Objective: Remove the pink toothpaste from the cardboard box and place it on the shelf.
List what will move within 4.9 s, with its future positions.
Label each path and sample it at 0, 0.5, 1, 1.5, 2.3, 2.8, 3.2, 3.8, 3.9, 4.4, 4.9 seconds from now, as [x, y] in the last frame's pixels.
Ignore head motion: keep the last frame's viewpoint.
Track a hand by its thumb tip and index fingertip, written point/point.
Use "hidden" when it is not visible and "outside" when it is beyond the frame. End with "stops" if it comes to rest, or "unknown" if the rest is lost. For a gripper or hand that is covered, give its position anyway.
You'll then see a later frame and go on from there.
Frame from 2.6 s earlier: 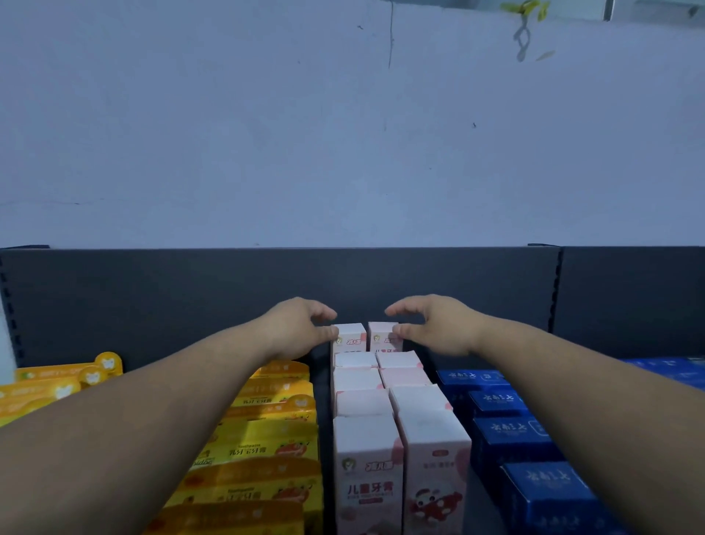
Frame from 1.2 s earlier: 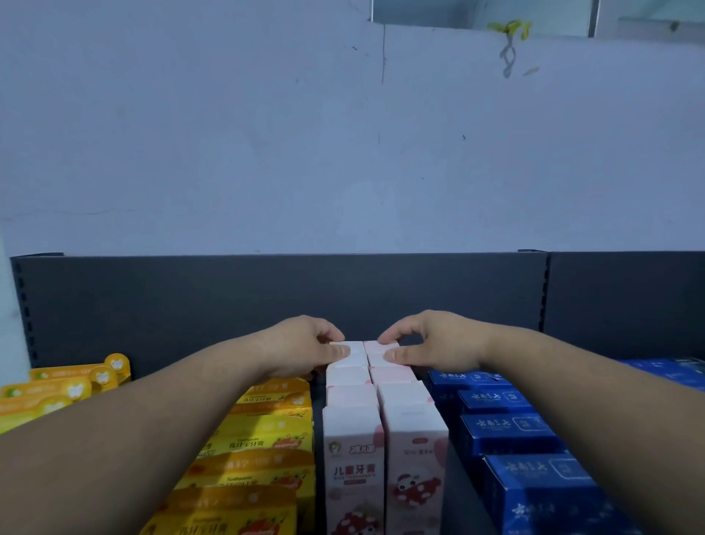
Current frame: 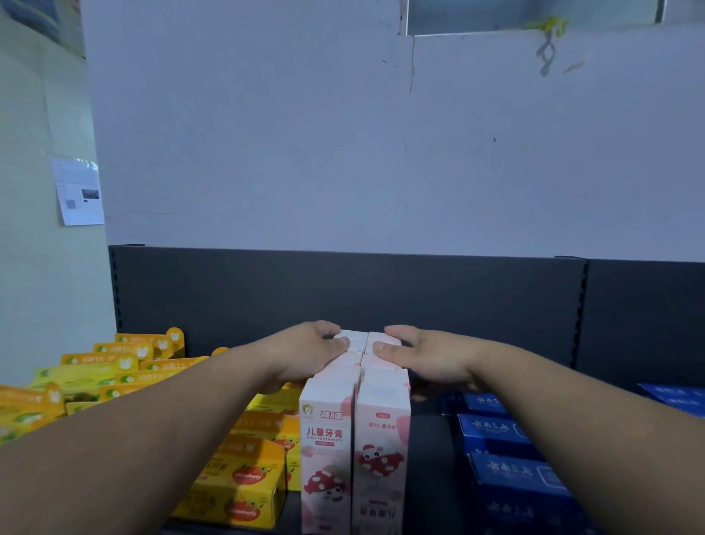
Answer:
yellow apple toothpaste box: hidden hidden [76, 464] [85, 460] [122, 470] stops
yellow apple toothpaste box: hidden hidden hidden hidden hidden hidden [138, 394] [155, 395] [153, 400] [139, 400] [139, 400]
yellow apple toothpaste box: hidden hidden hidden hidden hidden hidden hidden hidden hidden [98, 374] [119, 374]
yellow strawberry toothpaste box: hidden hidden [295, 401] [295, 401] [295, 401] [295, 401] [291, 404] [286, 409] [282, 412] [251, 415] [251, 415]
yellow strawberry toothpaste box: hidden hidden hidden hidden hidden hidden hidden hidden [219, 385] [244, 387] [267, 395]
left hand: [352, 334]/[344, 327] [335, 325]/[331, 319] [196, 360]/[211, 334] [132, 415]/[140, 397] [141, 396]/[153, 397] [143, 408]/[152, 413] [154, 376]/[170, 377] [158, 384]/[183, 387] [158, 387]/[182, 390] [169, 360]/[189, 350] [174, 366]/[192, 374]
right hand: [369, 346]/[378, 329] [369, 335]/[386, 313] [208, 366]/[226, 318] [175, 453]/[187, 440] [198, 412]/[202, 406] [205, 418]/[197, 419] [210, 393]/[211, 393] [242, 388]/[226, 390] [238, 391]/[223, 393] [237, 370]/[235, 357] [264, 375]/[253, 375]

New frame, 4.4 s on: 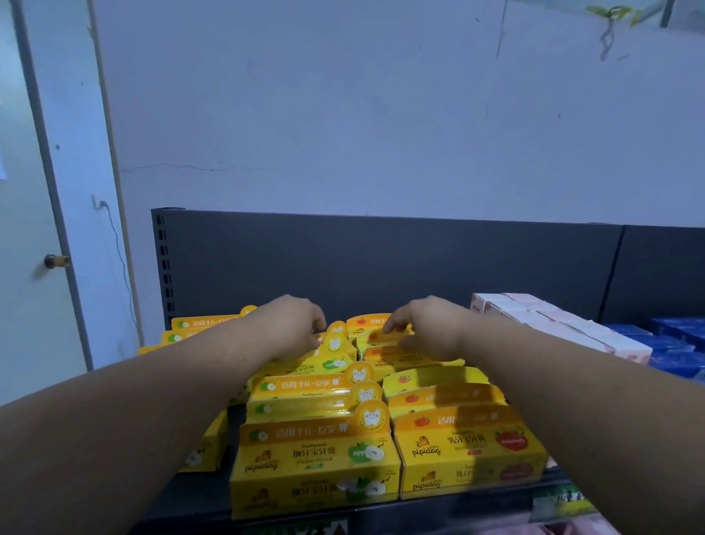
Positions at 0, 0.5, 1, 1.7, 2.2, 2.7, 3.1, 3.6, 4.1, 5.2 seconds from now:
yellow apple toothpaste box: hidden [332, 332] [316, 339] [326, 343] [319, 340] [319, 340] [319, 340] [319, 340] [319, 340] hidden
yellow strawberry toothpaste box: [405, 356] [413, 362] [418, 366] [418, 366] [418, 366] [418, 366] [418, 366] [418, 366] hidden hidden
yellow strawberry toothpaste box: hidden [375, 338] [400, 344] [411, 352] [408, 351] [408, 351] [408, 351] [408, 351] hidden hidden
yellow strawberry toothpaste box: [370, 322] [370, 322] [370, 322] [370, 322] [378, 328] [389, 333] [397, 337] [398, 336] hidden hidden
left hand: [321, 338]/[327, 326] [312, 344]/[329, 351] [315, 329]/[321, 318] [304, 343]/[325, 348] [310, 328]/[332, 326] [318, 321]/[341, 317] [325, 334]/[346, 331] [340, 337]/[338, 317] [227, 352]/[223, 320] [175, 365]/[185, 367]
right hand: [399, 341]/[378, 328] [407, 343]/[385, 345] [394, 323]/[373, 315] [407, 336]/[387, 339] [384, 320]/[364, 310] [395, 323]/[364, 322] [401, 333]/[373, 335] [380, 332]/[355, 307] [311, 370]/[288, 333] [231, 349]/[213, 336]

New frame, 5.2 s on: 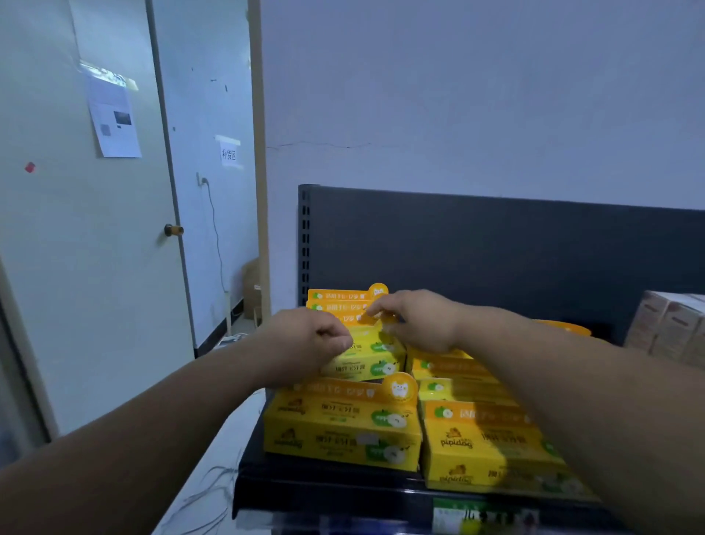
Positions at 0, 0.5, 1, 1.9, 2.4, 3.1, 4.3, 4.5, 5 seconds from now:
yellow apple toothpaste box: [350, 319] [350, 319] [348, 330] [350, 340] stops
yellow apple toothpaste box: [344, 308] [344, 308] [344, 308] [349, 314] [357, 319] [350, 325] stops
yellow apple toothpaste box: [345, 296] [345, 296] [345, 296] [345, 296] [345, 296] [350, 306] [353, 313] stops
left hand: [354, 335]/[354, 337] [346, 318]/[338, 336] [328, 296]/[325, 286] [328, 286]/[326, 281] [341, 289]/[332, 308] [325, 280]/[312, 283] [332, 305]/[318, 333] [311, 306]/[305, 335] [334, 330]/[302, 324]
right hand: [384, 324]/[363, 310] [375, 337]/[362, 336] [376, 300]/[377, 289] [377, 284]/[377, 289] [370, 295]/[364, 309] [375, 289]/[379, 281] [391, 312]/[388, 296] [430, 318]/[418, 300] [501, 380]/[478, 336]

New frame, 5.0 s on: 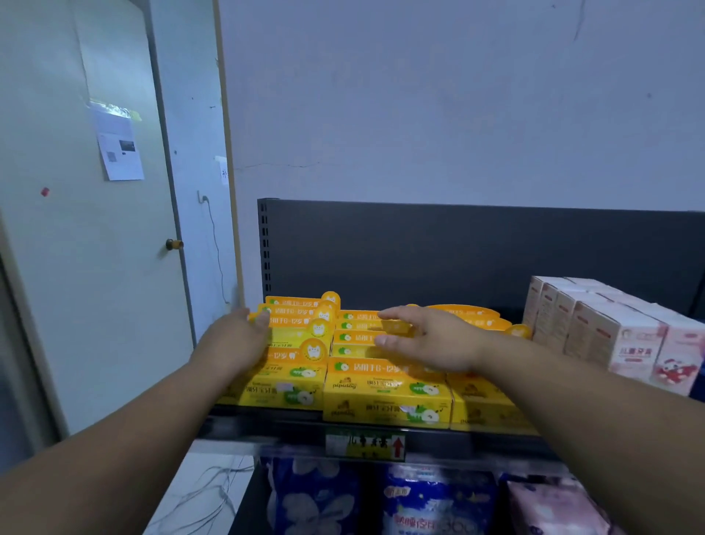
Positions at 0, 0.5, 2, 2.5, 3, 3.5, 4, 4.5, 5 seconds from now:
yellow apple toothpaste box: [300, 321] [300, 321] [300, 321] [288, 324] [278, 327] stops
yellow apple toothpaste box: [300, 312] [300, 312] [300, 312] [300, 312] [291, 311] [290, 312] [283, 317] stops
yellow apple toothpaste box: [301, 302] [301, 302] [301, 302] [301, 302] [301, 302] [301, 302] [298, 307] [292, 310] [280, 309]
left hand: [265, 308]/[246, 307] [273, 336]/[256, 331] [255, 298]/[248, 301] [258, 303]/[249, 310] [251, 287]/[249, 300] [281, 280]/[283, 288] [288, 298]/[281, 296] [280, 298]/[274, 300] [260, 303]/[264, 324]
right hand: [375, 338]/[375, 310] [363, 381]/[361, 331] [322, 303]/[315, 290] [321, 306]/[315, 304] [326, 294]/[324, 281] [317, 298]/[319, 285] [306, 298]/[309, 304] [306, 301]/[309, 297] [326, 300]/[328, 292]

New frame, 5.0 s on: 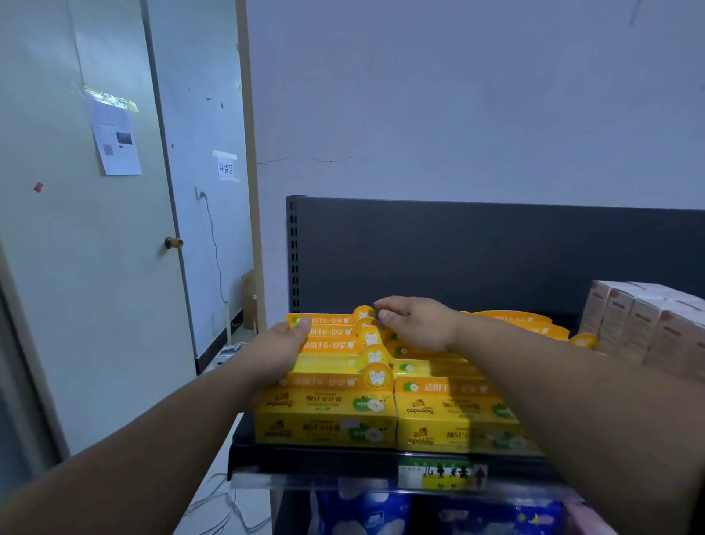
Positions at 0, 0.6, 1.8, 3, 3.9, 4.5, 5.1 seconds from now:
yellow apple toothpaste box: [331, 320] [348, 326] hidden hidden hidden hidden hidden
left hand: [306, 314]/[305, 336] [477, 356]/[452, 320] outside/[680, 312] outside outside outside outside/[702, 328]
right hand: [378, 310]/[374, 299] [546, 313]/[526, 297] outside outside outside outside outside

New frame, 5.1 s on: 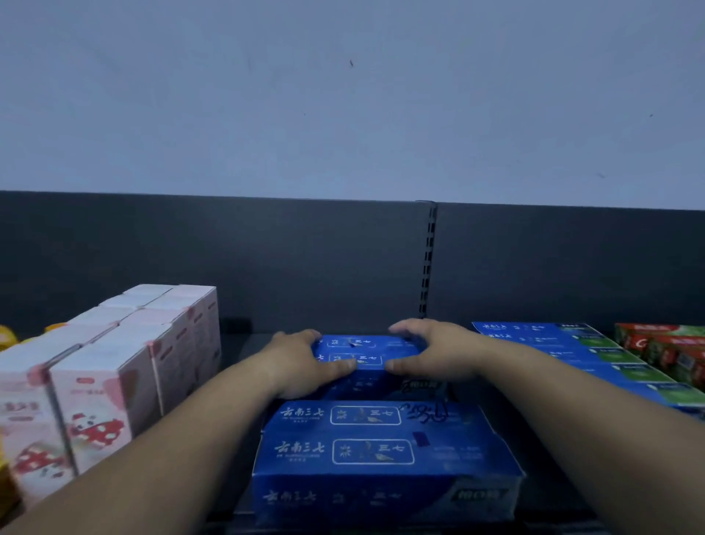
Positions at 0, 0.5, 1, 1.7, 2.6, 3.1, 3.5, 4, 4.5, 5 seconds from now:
blue toothpaste box: [386, 477] [386, 477] [369, 467] [373, 465] [302, 455] [302, 455] [302, 455] [302, 455] hidden hidden
blue toothpaste box: [369, 416] [369, 416] [360, 410] [366, 407] [307, 400] [307, 400] [307, 400] [307, 400] hidden hidden
blue toothpaste box: [367, 370] [362, 383] [351, 379] [363, 379] [307, 373] [307, 373] [307, 373] [307, 373] hidden hidden
blue toothpaste box: [361, 343] [361, 363] [354, 360] [359, 358] [310, 353] [310, 353] [310, 353] [310, 353] hidden hidden
blue and green toothpaste box: [667, 453] [667, 453] [667, 453] [667, 453] [667, 453] [667, 453] [661, 465] [663, 466] [644, 468] [644, 468]
blue and green toothpaste box: [620, 402] [620, 402] [620, 402] [620, 402] [620, 402] [620, 402] [628, 402] [650, 419] stops
left hand: [358, 361]/[319, 333] [349, 363]/[317, 360] [332, 373]/[304, 357] [339, 389]/[310, 371] [519, 390]/[492, 344] [622, 401]/[582, 367] [611, 396]/[552, 369] [631, 409]/[559, 396] [575, 351]/[510, 314] [566, 349]/[507, 320]
right hand: [383, 364]/[387, 324] [396, 388]/[395, 357] [405, 395]/[413, 352] [404, 400]/[410, 369] [589, 369]/[577, 359] outside/[696, 378] outside/[683, 355] outside/[693, 401] [631, 346]/[611, 323] [578, 352]/[556, 323]

